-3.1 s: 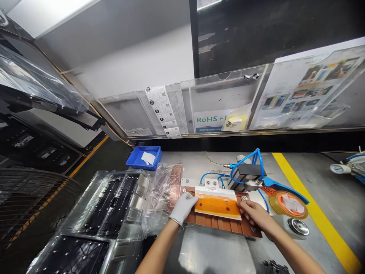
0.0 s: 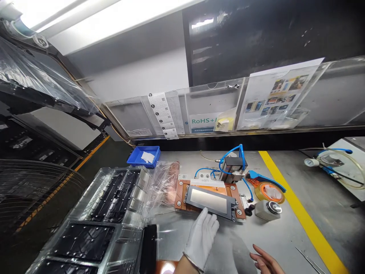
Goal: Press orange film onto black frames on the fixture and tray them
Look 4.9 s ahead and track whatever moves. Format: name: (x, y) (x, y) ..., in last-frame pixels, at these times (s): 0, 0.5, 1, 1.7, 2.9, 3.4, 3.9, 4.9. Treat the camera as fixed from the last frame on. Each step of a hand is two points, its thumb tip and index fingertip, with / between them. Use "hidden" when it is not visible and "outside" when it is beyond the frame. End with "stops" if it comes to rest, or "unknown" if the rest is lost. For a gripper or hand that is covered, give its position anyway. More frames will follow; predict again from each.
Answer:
black plastic frame: (210, 202) (209, 201) (209, 198) (210, 194) (213, 227) (215, 252) (215, 251) (208, 261)
left hand: (204, 209)/(208, 209) (202, 210)/(207, 209) (202, 208)/(207, 209) (216, 205)/(214, 194) (191, 219)/(186, 215) (180, 229)/(180, 219) (207, 256)/(205, 244) (195, 255)/(199, 253)

